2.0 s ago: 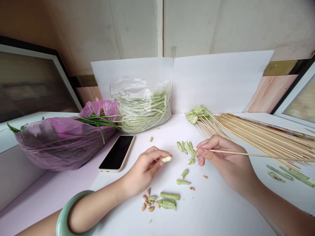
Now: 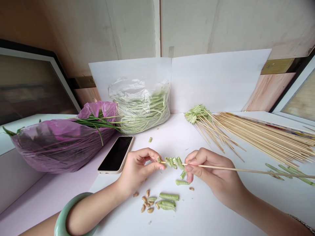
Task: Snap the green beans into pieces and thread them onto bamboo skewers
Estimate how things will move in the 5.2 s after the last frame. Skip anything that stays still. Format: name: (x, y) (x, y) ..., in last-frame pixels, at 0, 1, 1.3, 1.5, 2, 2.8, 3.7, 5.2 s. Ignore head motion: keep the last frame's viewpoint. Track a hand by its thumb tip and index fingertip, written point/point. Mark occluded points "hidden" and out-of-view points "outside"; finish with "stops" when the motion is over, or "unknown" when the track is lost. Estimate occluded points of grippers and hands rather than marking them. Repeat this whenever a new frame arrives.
bamboo skewer with bean pieces: (231, 169) (229, 148) (229, 150) (231, 152) (230, 158) (231, 162) (229, 169) (229, 156)
green bean piece: (160, 161) (178, 145) (177, 147) (176, 148) (170, 155) (169, 157) (166, 161) (171, 155)
green bean piece: (169, 197) (174, 198) (173, 184) (159, 157) (160, 155) (161, 157) (162, 161) (169, 156)
split green bean piece: (166, 205) (166, 205) (166, 205) (166, 205) (166, 205) (166, 205) (166, 205) (159, 154)
left hand: (167, 166)/(162, 163) (175, 206)/(177, 203) (173, 183)/(174, 185) (164, 155)/(163, 159) (161, 152)/(160, 153) (164, 158)/(161, 155) (165, 161)/(160, 160) (161, 151)/(162, 149)
right hand: (188, 165)/(196, 174) (198, 145)/(205, 152) (197, 147)/(205, 155) (197, 148)/(205, 157) (193, 154)/(201, 165) (190, 157)/(200, 168) (185, 162)/(196, 173) (193, 151)/(201, 162)

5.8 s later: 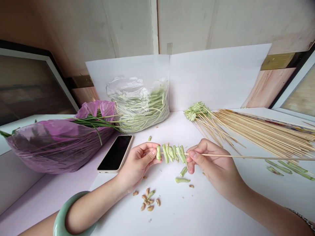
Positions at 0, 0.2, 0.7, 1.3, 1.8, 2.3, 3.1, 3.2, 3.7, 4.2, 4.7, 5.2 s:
bamboo skewer with bean pieces: (229, 156) (229, 157) (229, 157) (229, 159) (227, 162) (226, 164) (200, 144) (191, 139) (184, 135) (184, 136) (184, 137) (179, 141)
green bean piece: (169, 153) (169, 152) (170, 152) (169, 152) (167, 156) (166, 158) (160, 147) (155, 143) (151, 139) (151, 140) (151, 142) (147, 145)
green bean piece: (165, 154) (165, 153) (166, 152) (166, 152) (164, 157) (163, 158) (157, 149) (152, 145) (147, 141) (148, 141) (147, 143) (143, 146)
split green bean piece: (158, 153) (159, 152) (159, 152) (159, 152) (161, 155) (160, 156) (154, 148) (148, 143) (144, 140) (144, 140) (144, 141) (140, 147)
left hand: (161, 150)/(161, 148) (161, 152)/(160, 147) (161, 153)/(159, 147) (161, 152)/(159, 147) (164, 157)/(160, 151) (164, 159)/(161, 154) (155, 148)/(153, 143) (150, 143)/(148, 140) (145, 139)/(143, 136) (145, 140)/(143, 137) (148, 142)/(144, 137) (155, 147)/(146, 140)
right hand: (190, 151)/(200, 162) (191, 151)/(200, 162) (192, 150)/(201, 162) (191, 152)/(201, 164) (188, 156)/(197, 167) (187, 158)/(196, 169) (199, 137)/(200, 144) (206, 131)/(208, 137) (206, 128)/(211, 133) (205, 129)/(211, 134) (204, 130)/(210, 134) (201, 133)/(207, 138)

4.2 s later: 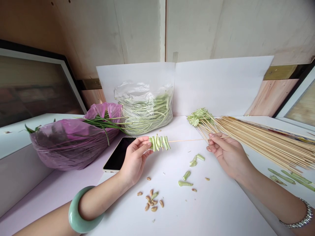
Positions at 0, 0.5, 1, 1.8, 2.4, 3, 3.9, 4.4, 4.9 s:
bamboo skewer with bean pieces: (188, 140) (188, 141) (183, 145) (185, 145) (224, 121) (222, 127) hidden hidden hidden
green bean piece: (157, 142) (156, 144) (153, 147) (156, 150) hidden hidden hidden hidden hidden
green bean piece: (154, 144) (153, 145) (149, 148) (153, 151) hidden hidden hidden hidden hidden
split green bean piece: (151, 142) (150, 143) (146, 149) (151, 153) (155, 150) (167, 167) (168, 167) (167, 166) (167, 164)
left hand: (152, 142)/(149, 139) (154, 144)/(150, 139) (161, 149)/(152, 142) (154, 147)/(151, 143) (159, 154)/(155, 147) (165, 166)/(162, 157) (167, 168)/(165, 160) (164, 172)/(169, 166) (165, 167)/(170, 166)
right hand: (209, 135)/(214, 139) (208, 136)/(213, 140) (205, 138)/(210, 143) (207, 138)/(212, 141) (248, 116)/(255, 124) (227, 129)/(229, 129) unknown

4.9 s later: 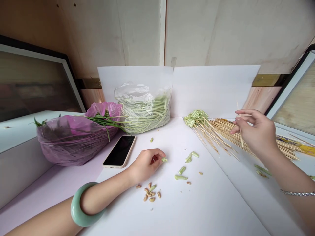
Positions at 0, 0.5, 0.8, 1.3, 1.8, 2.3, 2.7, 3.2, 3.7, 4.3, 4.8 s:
bamboo skewer: (240, 128) (230, 138) (209, 144) (215, 150) (215, 151) (215, 155) (218, 160) (212, 168) (226, 139) (231, 151) (223, 164)
split green bean piece: (164, 159) (165, 156) (163, 155) (161, 151) (161, 151) (162, 151) (163, 154) (168, 163) (200, 133) (191, 141) (178, 150)
green bean piece: (181, 177) (181, 177) (181, 177) (181, 177) (181, 177) (181, 177) (181, 177) (181, 177) (177, 175) (172, 172) (161, 148)
left hand: (162, 161)/(167, 161) (166, 158)/(167, 155) (167, 154)/(165, 151) (163, 150)/(163, 147) (164, 151)/(163, 147) (165, 151)/(164, 147) (166, 156)/(166, 150) (172, 165)/(170, 159) (176, 203)/(188, 174) (168, 172)/(178, 173) (162, 150)/(164, 148)
right hand: (236, 120)/(234, 116) (223, 120)/(229, 141) (211, 131)/(204, 146) (215, 133)/(214, 158) (213, 134)/(213, 158) (208, 141)/(209, 165) (205, 145)/(205, 169) (189, 155)/(191, 177) (230, 124)/(228, 145) (215, 134)/(215, 155) (206, 148)/(202, 166)

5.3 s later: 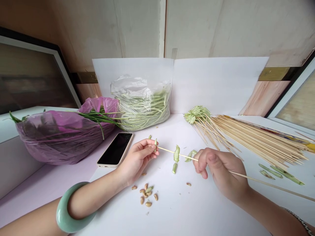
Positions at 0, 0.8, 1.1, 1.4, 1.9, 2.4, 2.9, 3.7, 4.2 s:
bamboo skewer: (226, 170) (225, 173) (219, 178) (220, 175) (229, 161) (228, 166) (223, 174) (223, 178) (221, 176)
split green bean piece: (177, 154) (174, 156) (167, 159) (169, 157) (181, 141) (180, 143) (175, 154) (176, 156) (177, 156)
green bean piece: (156, 144) (160, 149) (164, 156) (166, 155) (177, 139) (176, 141) (171, 152) stops
short green bean piece: (175, 168) (175, 168) (175, 168) (175, 168) (175, 168) (166, 161) (155, 145) stops
left hand: (157, 146)/(158, 147) (163, 152)/(161, 149) (168, 159)/(166, 155) (166, 155)/(166, 149) (175, 199)/(185, 169) (167, 164)/(169, 165) (161, 148)/(159, 143) (158, 144)/(158, 143) (159, 146)/(159, 145)
right hand: (208, 153)/(203, 175) (204, 157)/(201, 177) (195, 164)/(191, 181) (196, 159)/(192, 178) (211, 141)/(204, 160) (208, 145)/(202, 165) (205, 158)/(202, 177) (208, 163)/(207, 183) (211, 161)/(207, 181)

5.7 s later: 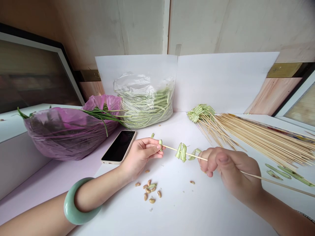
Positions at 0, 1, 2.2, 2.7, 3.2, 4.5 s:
bamboo skewer: (231, 169) (232, 175) (212, 156) (213, 156) (212, 157) (206, 150)
split green bean piece: (184, 153) (187, 159) (182, 138) (185, 137) (183, 139) (181, 138)
green bean piece: (179, 151) (181, 155) (180, 136) (183, 135) (181, 137) (178, 136)
short green bean piece: (160, 144) (161, 147) (178, 135) (182, 134) (180, 135) (174, 135)
green bean piece: (199, 151) (199, 151) hidden (199, 152) (196, 159) (164, 155)
left hand: (165, 146)/(163, 146) (163, 149)/(162, 149) (168, 154)/(167, 162) (169, 156)/(168, 164) (170, 157)/(170, 165) (170, 160)/(168, 152)
right hand: (220, 154)/(213, 177) (239, 168)/(223, 189) (201, 151)/(194, 153) (204, 154)/(200, 152) (201, 154)/(195, 154) (204, 152)/(205, 164)

